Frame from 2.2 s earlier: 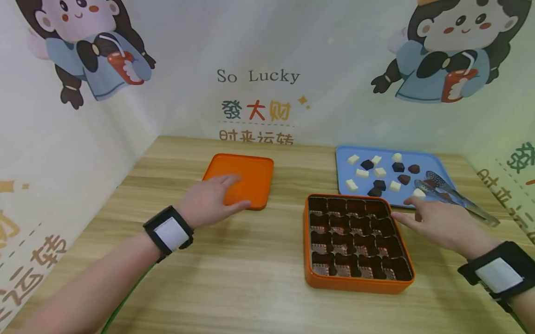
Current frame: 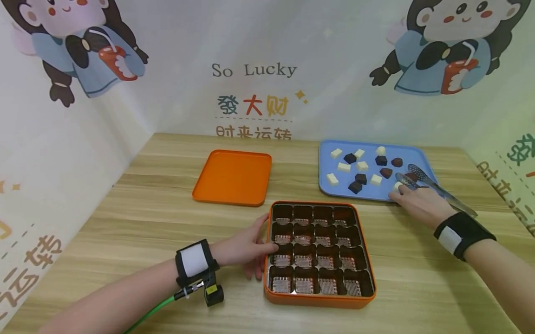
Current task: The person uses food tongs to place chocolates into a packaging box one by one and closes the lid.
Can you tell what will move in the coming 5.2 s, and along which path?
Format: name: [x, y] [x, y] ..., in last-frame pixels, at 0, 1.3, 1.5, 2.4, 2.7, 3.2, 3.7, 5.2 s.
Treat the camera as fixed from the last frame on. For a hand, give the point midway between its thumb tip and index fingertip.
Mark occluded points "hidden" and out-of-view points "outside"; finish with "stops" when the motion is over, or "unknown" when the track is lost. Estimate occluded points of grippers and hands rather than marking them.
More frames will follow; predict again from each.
orange chocolate box with compartments: [318, 252] [304, 258] [304, 258] [311, 258] stops
blue tray: [376, 172] [327, 176] [326, 175] stops
metal food tongs: [436, 189] [436, 189] [436, 189] [374, 185] [373, 185] [373, 183] [369, 180] [282, 197]
white heart-shaped chocolate: [399, 186] [399, 186] [399, 186] [399, 186] [399, 186] [399, 186] [399, 186] [278, 211]
left hand: [270, 224] [257, 230] unknown
right hand: [385, 197] [337, 199] [335, 199] [364, 186] [363, 192] [365, 189] [366, 182] [302, 199]

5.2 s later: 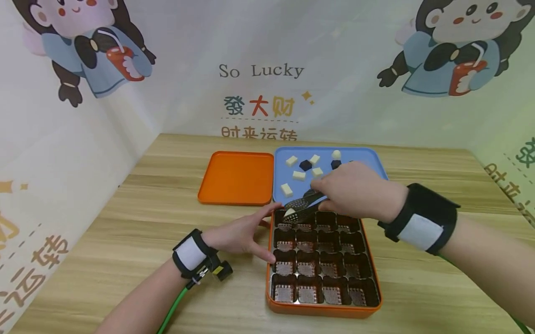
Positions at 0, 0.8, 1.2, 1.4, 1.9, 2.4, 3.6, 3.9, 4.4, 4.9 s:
metal food tongs: [310, 202] [283, 223] [283, 220] [285, 214] [329, 171] [349, 178] [342, 184] [324, 206] [309, 218] [305, 227]
white heart-shaped chocolate: [290, 213] hidden hidden hidden [285, 227] stops
white rectangular chocolate: [331, 185] [331, 185] [331, 185] [331, 185] [331, 185] [331, 185] [320, 191] [307, 216] [301, 220] [303, 223]
right hand: [312, 201] [282, 205] [276, 199] [285, 199] [335, 176] [347, 179] [339, 184] [330, 204] [310, 198] [300, 202]

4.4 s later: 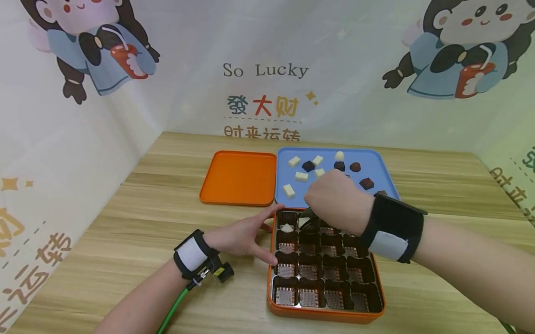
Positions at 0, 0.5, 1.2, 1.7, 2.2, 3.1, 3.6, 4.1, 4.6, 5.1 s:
metal food tongs: [312, 220] [307, 229] [349, 161] [334, 161] [330, 166] [351, 184] [344, 210] [331, 229] [337, 212] [359, 152]
white rectangular chocolate: [320, 173] [320, 173] [320, 173] [320, 173] [320, 173] [326, 189] [328, 219] [325, 228] stops
right hand: [313, 200] [302, 203] [347, 162] [334, 158] [331, 155] [352, 183] [349, 205] [325, 205] [340, 195] [359, 159]

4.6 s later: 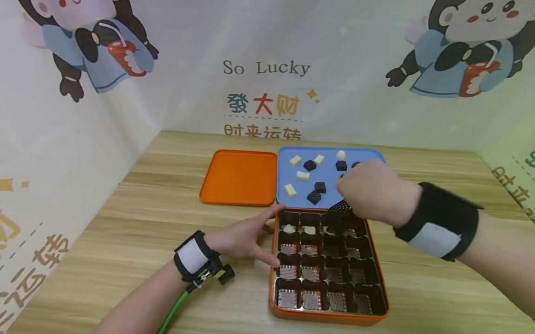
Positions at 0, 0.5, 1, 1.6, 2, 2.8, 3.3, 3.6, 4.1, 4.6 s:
metal food tongs: [340, 213] [362, 151] [353, 149] [353, 153] [357, 149] [378, 202] [367, 220] [360, 224] [356, 224] [388, 207]
round white chocolate: [341, 155] [341, 155] [341, 155] [339, 154] [339, 150] [350, 207] [352, 225] [350, 229] stops
right hand: [343, 196] [362, 159] [350, 155] [350, 158] [354, 155] [377, 199] [373, 211] [362, 212] [351, 201] [382, 206]

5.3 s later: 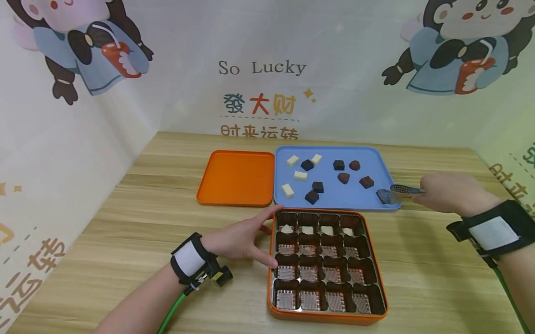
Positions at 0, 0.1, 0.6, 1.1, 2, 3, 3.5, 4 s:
metal food tongs: [404, 193] [403, 193] [401, 194] [383, 184] [297, 233] [299, 234] [367, 164] [365, 174]
brown rectangular chocolate: [384, 196] [384, 196] [382, 194] [355, 184] [285, 238] [285, 247] stops
right hand: [404, 199] [402, 199] [400, 199] [385, 190] [306, 222] [307, 215] [363, 171] [361, 178]

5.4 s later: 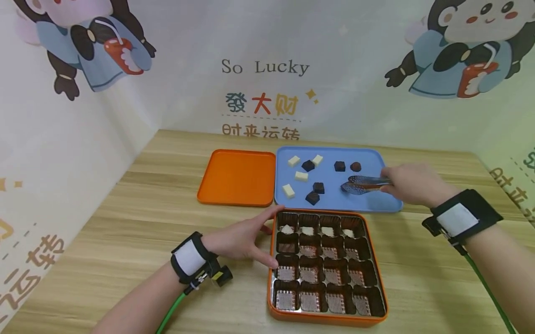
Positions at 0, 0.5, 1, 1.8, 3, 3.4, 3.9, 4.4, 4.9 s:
metal food tongs: [369, 185] [367, 187] [364, 186] [343, 223] [310, 241] [362, 180] [383, 179] [380, 182] [380, 196]
brown heart-shaped chocolate: [347, 187] [349, 191] [348, 191] [318, 227] hidden [308, 250] stops
brown square chocolate: [368, 184] [368, 184] [368, 184] [368, 184] [368, 184] [368, 184] [368, 184] [366, 184] [347, 196]
right hand: [368, 187] [366, 187] [363, 185] [350, 220] [316, 224] [362, 182] [381, 185] [379, 186] [377, 201]

